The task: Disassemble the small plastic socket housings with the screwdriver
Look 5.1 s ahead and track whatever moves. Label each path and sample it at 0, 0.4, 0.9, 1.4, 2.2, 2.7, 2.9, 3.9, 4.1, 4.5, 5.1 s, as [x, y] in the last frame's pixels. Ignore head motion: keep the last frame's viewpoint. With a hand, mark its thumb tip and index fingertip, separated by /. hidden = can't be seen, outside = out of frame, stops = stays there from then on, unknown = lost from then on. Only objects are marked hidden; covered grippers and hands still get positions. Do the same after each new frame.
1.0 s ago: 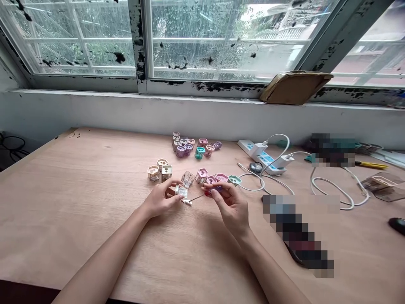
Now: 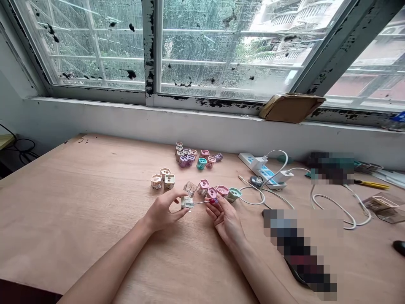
screwdriver with purple and red handle: [209, 201] [210, 200] [216, 200] [216, 200] [216, 206] [213, 211] stops
left hand: [188, 208]/[190, 195] [186, 207]/[190, 202] [185, 205]/[188, 206] [185, 205]/[187, 205] [186, 207]/[188, 204] [186, 207]/[187, 203] [186, 207]/[188, 202] [186, 207]/[188, 196] [185, 206]/[188, 195] [184, 207]/[190, 198] [183, 208]/[192, 202]
right hand: [215, 195]/[215, 195] [218, 194]/[219, 198] [227, 195]/[227, 196] [228, 197]/[230, 198] [226, 205]/[233, 206] [217, 214]/[227, 213] [216, 215]/[226, 214] [218, 216]/[228, 213] [218, 215]/[227, 213] [218, 212]/[226, 213] [219, 211]/[227, 212]

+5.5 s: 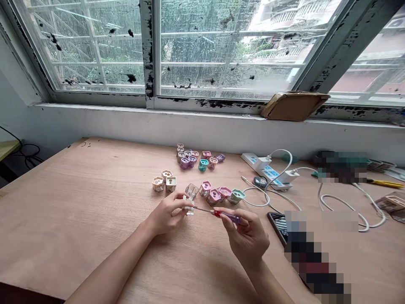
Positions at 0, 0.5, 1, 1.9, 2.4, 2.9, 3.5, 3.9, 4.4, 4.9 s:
screwdriver with purple and red handle: [217, 214] [217, 212] [214, 214] [217, 214] [216, 214] [214, 214] [215, 215] [216, 213] [209, 212] [207, 213]
small pale green and clear plastic housing: [189, 206] [188, 202] [187, 202] [188, 204] [189, 206] [189, 207] [190, 208] [190, 209] [173, 198] [175, 201]
left hand: [187, 210]/[195, 207] [186, 207]/[193, 203] [186, 205]/[191, 197] [186, 211]/[189, 194] [187, 212]/[193, 200] [183, 213]/[191, 213] [184, 211]/[190, 211] [187, 212]/[189, 212] [171, 199]/[173, 200] [172, 205]/[174, 205]
right hand: [222, 215]/[230, 216] [221, 216]/[230, 216] [217, 219]/[225, 213] [221, 216]/[231, 216] [219, 216]/[228, 216] [218, 215]/[222, 213] [220, 213]/[217, 214] [220, 210]/[218, 211] [212, 206]/[212, 211] [209, 207]/[209, 212]

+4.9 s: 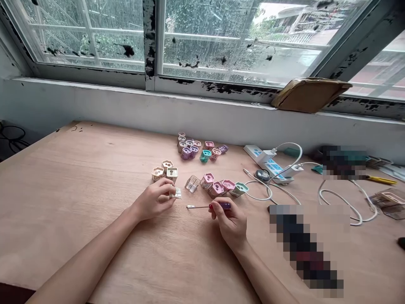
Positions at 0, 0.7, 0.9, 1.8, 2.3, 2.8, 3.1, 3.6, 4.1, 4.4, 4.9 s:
screwdriver with purple and red handle: [210, 207] [213, 205] [212, 206] [211, 207] [204, 216] [205, 215] [205, 215] [217, 208] [217, 203] [216, 200] [212, 205]
small pale green and clear plastic housing: [177, 193] [177, 196] [177, 196] [177, 196] [177, 197] [177, 198] [177, 198] [181, 205] [179, 203] [179, 202] [183, 208]
left hand: [173, 198]/[175, 198] [174, 202]/[176, 202] [173, 201]/[177, 202] [173, 202]/[176, 203] [174, 202]/[175, 203] [174, 202]/[175, 203] [174, 202]/[175, 203] [177, 210]/[180, 210] [175, 208]/[179, 208] [173, 207]/[178, 207] [179, 214]/[182, 214]
right hand: [213, 201]/[212, 205] [219, 197]/[216, 204] [217, 197]/[215, 204] [215, 198]/[214, 205] [206, 205]/[207, 213] [207, 204]/[208, 212] [208, 204]/[208, 212] [224, 198]/[221, 206] [225, 196]/[219, 199] [222, 198]/[219, 197] [216, 198]/[215, 203]

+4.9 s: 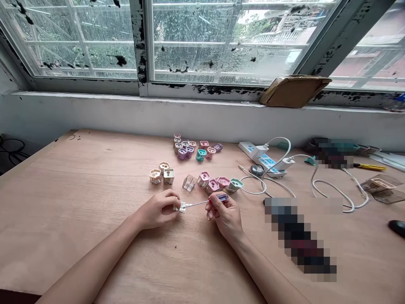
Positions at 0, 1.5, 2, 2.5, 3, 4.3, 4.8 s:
left hand: [177, 212]/[180, 212] [179, 211]/[181, 212] [179, 211]/[180, 212] [179, 211]/[181, 212] [179, 211]/[182, 211] [177, 209]/[181, 198] [177, 209]/[181, 198]
right hand: [211, 195]/[211, 199] [211, 192]/[212, 201] [210, 192]/[211, 200] [210, 192]/[211, 200] [209, 192]/[211, 201] [212, 195]/[212, 201] [202, 199]/[204, 203]

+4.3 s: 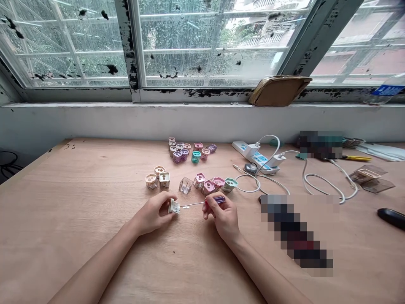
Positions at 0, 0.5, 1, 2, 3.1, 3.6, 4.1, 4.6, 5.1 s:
screwdriver with purple and red handle: [204, 203] [199, 207] [198, 207] [200, 209] [198, 210] [205, 204] [201, 205] stops
small pale green and clear plastic housing: [174, 207] [173, 207] [173, 207] [176, 209] [175, 209] [174, 209] [175, 210] [183, 218] [187, 223]
left hand: [173, 213]/[177, 202] [174, 213]/[178, 201] [174, 213]/[178, 199] [175, 213]/[179, 201] [175, 213]/[179, 202] [175, 215]/[179, 203] [177, 216]/[179, 203] [183, 225]/[187, 212] [187, 231]/[191, 216]
right hand: [207, 196]/[207, 202] [197, 201]/[200, 205] [196, 204]/[199, 208] [199, 210]/[201, 210] [197, 210]/[202, 213] [204, 201]/[206, 203] [201, 202]/[202, 204] stops

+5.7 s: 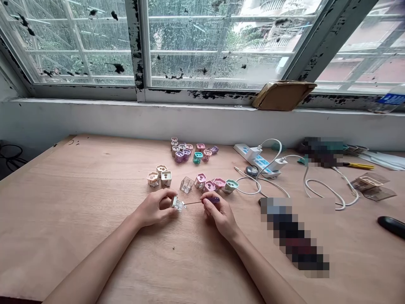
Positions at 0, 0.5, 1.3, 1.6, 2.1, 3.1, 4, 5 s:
screwdriver with purple and red handle: [202, 202] [200, 203] [203, 204] [202, 204] [204, 204] [210, 200] [206, 210] [208, 209]
small pale green and clear plastic housing: [178, 204] [174, 200] [177, 209] [176, 208] [177, 208] [178, 205] [191, 232] [188, 226]
left hand: [175, 208]/[177, 196] [171, 203]/[175, 193] [176, 212]/[179, 201] [176, 212]/[180, 198] [176, 212]/[179, 200] [177, 212]/[178, 197] [190, 237]/[197, 228] [186, 231]/[191, 228]
right hand: [203, 198]/[202, 201] [203, 199]/[205, 201] [207, 201]/[207, 202] [207, 202]/[206, 203] [209, 200]/[208, 201] [211, 199]/[210, 197] [206, 201]/[208, 206] [210, 201]/[208, 206]

